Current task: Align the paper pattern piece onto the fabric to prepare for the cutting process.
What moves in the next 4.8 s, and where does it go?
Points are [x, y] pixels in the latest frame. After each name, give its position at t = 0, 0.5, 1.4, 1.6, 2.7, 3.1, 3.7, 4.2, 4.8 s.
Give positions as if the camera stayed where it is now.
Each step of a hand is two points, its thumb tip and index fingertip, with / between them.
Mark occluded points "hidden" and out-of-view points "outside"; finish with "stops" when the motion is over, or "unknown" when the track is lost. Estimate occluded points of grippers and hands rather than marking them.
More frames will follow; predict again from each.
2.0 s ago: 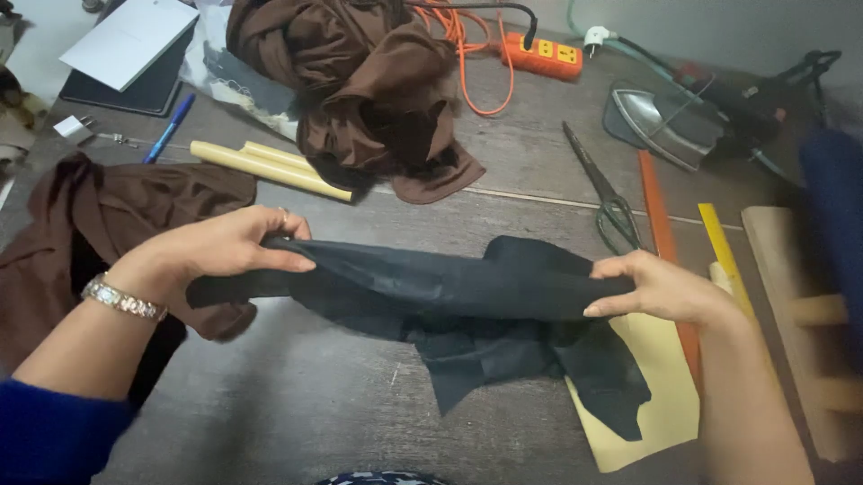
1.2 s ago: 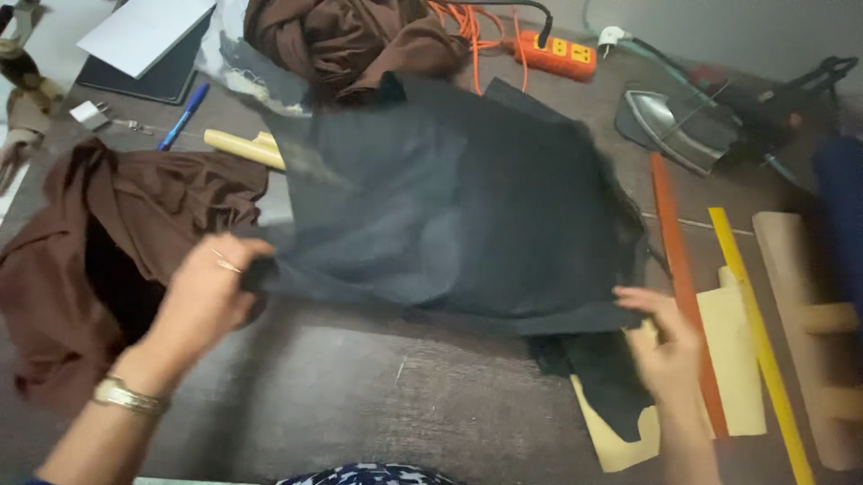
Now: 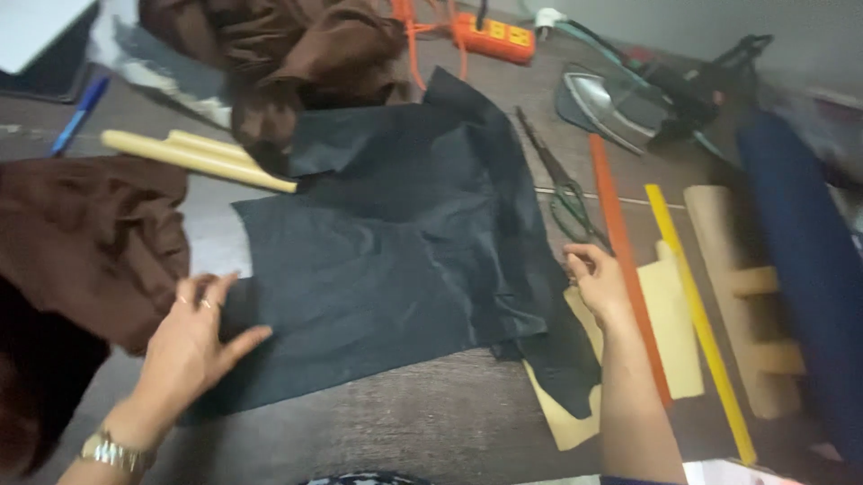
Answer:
dark grey fabric piece: [405, 249] [393, 244] [356, 232] [344, 187] [403, 213] [383, 148] [374, 178] [294, 281] [293, 287]
left hand: [263, 334]/[228, 273] [148, 297]/[150, 286] [349, 282]/[350, 277] [147, 229]/[156, 240] [383, 207]/[398, 140] [286, 74]/[314, 63] [45, 238]/[46, 180] [97, 343]/[93, 306] [61, 347]/[60, 316]
right hand: [572, 258]/[563, 253] [571, 275]/[566, 278] [503, 336]/[506, 327] [569, 277]/[575, 275] [631, 237]/[635, 234] [636, 214]/[636, 211] [597, 280]/[585, 288] [473, 363]/[464, 360] [513, 311]/[519, 299]

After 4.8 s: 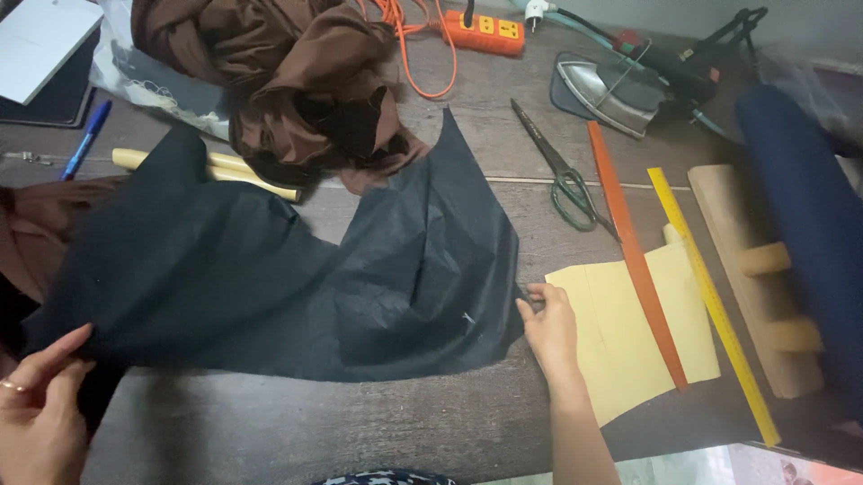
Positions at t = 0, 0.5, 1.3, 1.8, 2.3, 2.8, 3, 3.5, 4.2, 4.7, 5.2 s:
dark grey fabric piece: [303, 290] [304, 300] [349, 303] [355, 301] [348, 290] [329, 288] [328, 289] [329, 263] [416, 237] [410, 226] [400, 174]
left hand: [87, 359]/[84, 330] [54, 370]/[55, 336] [332, 309]/[343, 272] [357, 251]/[341, 238] [333, 236]/[324, 208] [174, 277]/[64, 241] [169, 291]/[104, 255] [127, 131]/[141, 90] [396, 386]/[421, 341] [331, 322]/[330, 332] [290, 188]/[296, 201]
right hand: [522, 302]/[528, 290] [541, 309]/[543, 309] [541, 380]/[527, 375] [485, 224]/[499, 220] [526, 225]/[535, 223] [533, 229]/[535, 219] [534, 230]/[533, 217] [536, 247]/[533, 215] [538, 297]/[528, 261] [549, 283]/[548, 269] [543, 206]/[546, 208]

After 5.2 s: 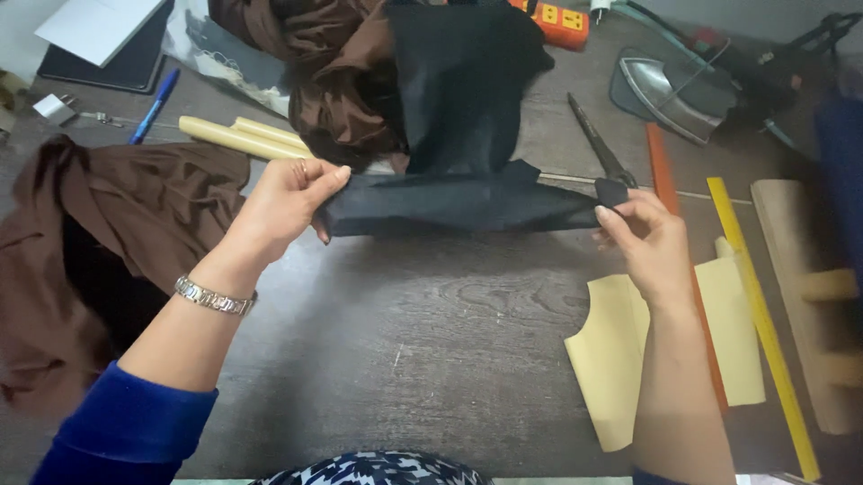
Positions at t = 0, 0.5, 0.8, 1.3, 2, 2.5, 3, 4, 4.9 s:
dark grey fabric piece: [458, 168] [464, 179] [449, 230] [441, 253] [448, 193] [384, 116] [423, 201] [447, 268] [441, 251]
left hand: [349, 173]/[353, 187] [357, 213]/[362, 213] [334, 348]/[322, 350] [335, 281]/[322, 233] [410, 269]/[377, 226] [263, 114]/[277, 80] [441, 335]/[430, 318] [350, 401]/[360, 389] [326, 282]/[316, 274]
right hand: [603, 213]/[605, 216] [610, 220]/[605, 240] [571, 343]/[564, 341] [540, 267]/[544, 267] [391, 227]/[388, 218] [526, 15]/[519, 32] [530, 260]/[512, 253] [504, 405]/[508, 393] [537, 287]/[543, 291]

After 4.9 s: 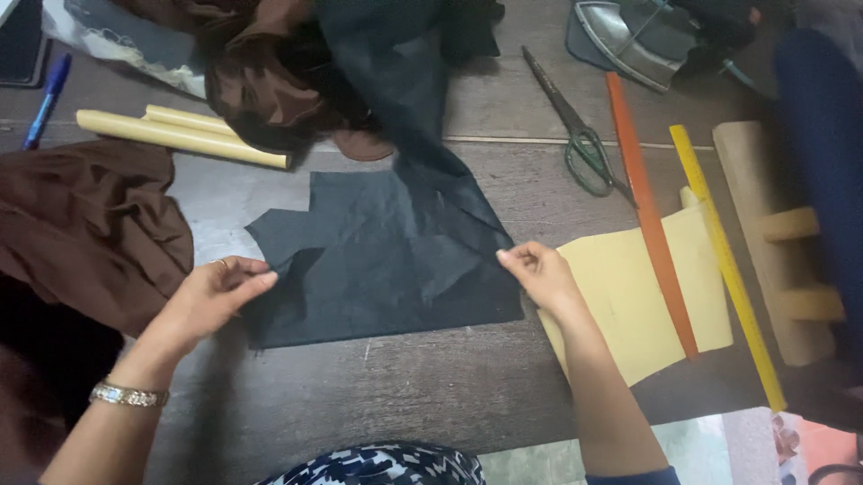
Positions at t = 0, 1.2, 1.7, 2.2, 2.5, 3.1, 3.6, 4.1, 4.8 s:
dark grey fabric piece: [398, 229] [390, 230] [397, 228] [406, 226] [406, 226] [408, 225] [407, 225] [402, 216] [425, 213]
left hand: [275, 277]/[264, 269] [299, 283]/[284, 252] [274, 263]/[284, 241] [273, 233]/[280, 223] [281, 229]/[279, 221] [270, 227]/[270, 219] [269, 230]/[268, 218] [290, 219]/[278, 195] [360, 235]/[371, 202]
right hand: [502, 255]/[509, 258] [445, 277]/[449, 265] [480, 258]/[479, 245] [491, 247]/[491, 223] [503, 242]/[497, 218] [500, 235]/[504, 212] [506, 233]/[495, 210] [452, 181]/[457, 170] [510, 157]/[511, 151]

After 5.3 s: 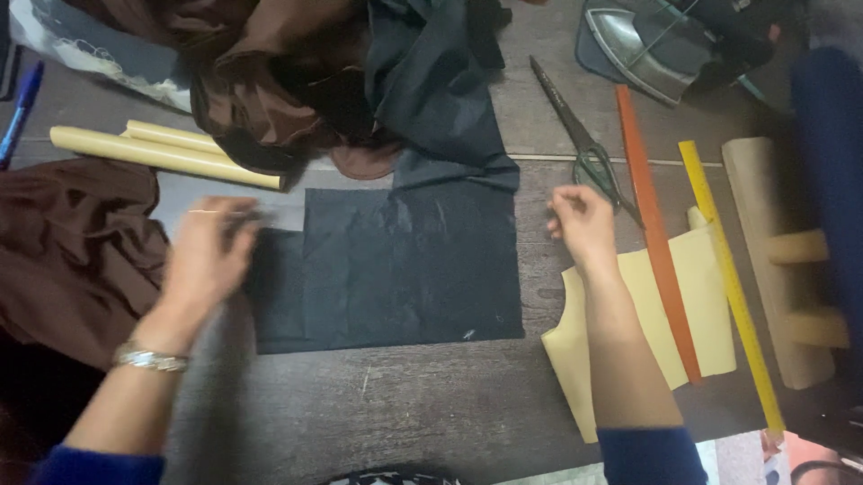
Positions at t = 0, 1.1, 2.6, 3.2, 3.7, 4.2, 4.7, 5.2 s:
yellow paper pattern piece: [647, 317] [647, 317] [647, 317] [673, 354] [676, 395] [711, 396] [478, 379] [371, 423]
orange curved ruler: [657, 236] [657, 236] [672, 222] [721, 227] [717, 251] stops
left hand: [252, 228]/[256, 206] [296, 307]/[271, 257] [540, 390]/[513, 357] [588, 370]/[565, 368] [612, 322]/[581, 294] [555, 375]/[603, 367] [442, 356]/[452, 324] [303, 391]/[340, 369]
right hand: [554, 199]/[553, 193] [500, 288]/[501, 265] [704, 332]/[713, 299] [737, 332]/[762, 306] [717, 381]/[710, 320] [811, 410]/[780, 328] [479, 355]/[464, 338] [435, 376]/[393, 361]

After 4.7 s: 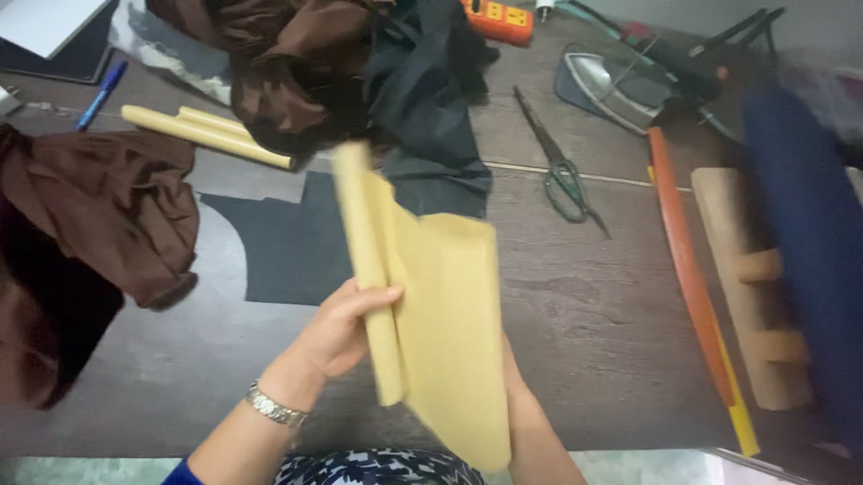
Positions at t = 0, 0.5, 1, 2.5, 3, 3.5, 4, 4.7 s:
yellow paper pattern piece: [431, 323] [336, 349] [291, 267] [292, 240] [292, 229] [299, 237] stops
left hand: [400, 294]/[415, 278] [283, 315]/[317, 308] [175, 240]/[193, 232] [170, 217]/[161, 207] [167, 185]/[144, 163] [423, 312]/[435, 290] [408, 317]/[435, 298] [408, 318]/[433, 299]
right hand: [432, 299]/[426, 293] [395, 317]/[364, 312] [460, 258]/[458, 259] [465, 244]/[474, 242] [464, 253]/[474, 251] [465, 255]/[471, 251] [491, 215]/[481, 222] [511, 245]/[503, 242]

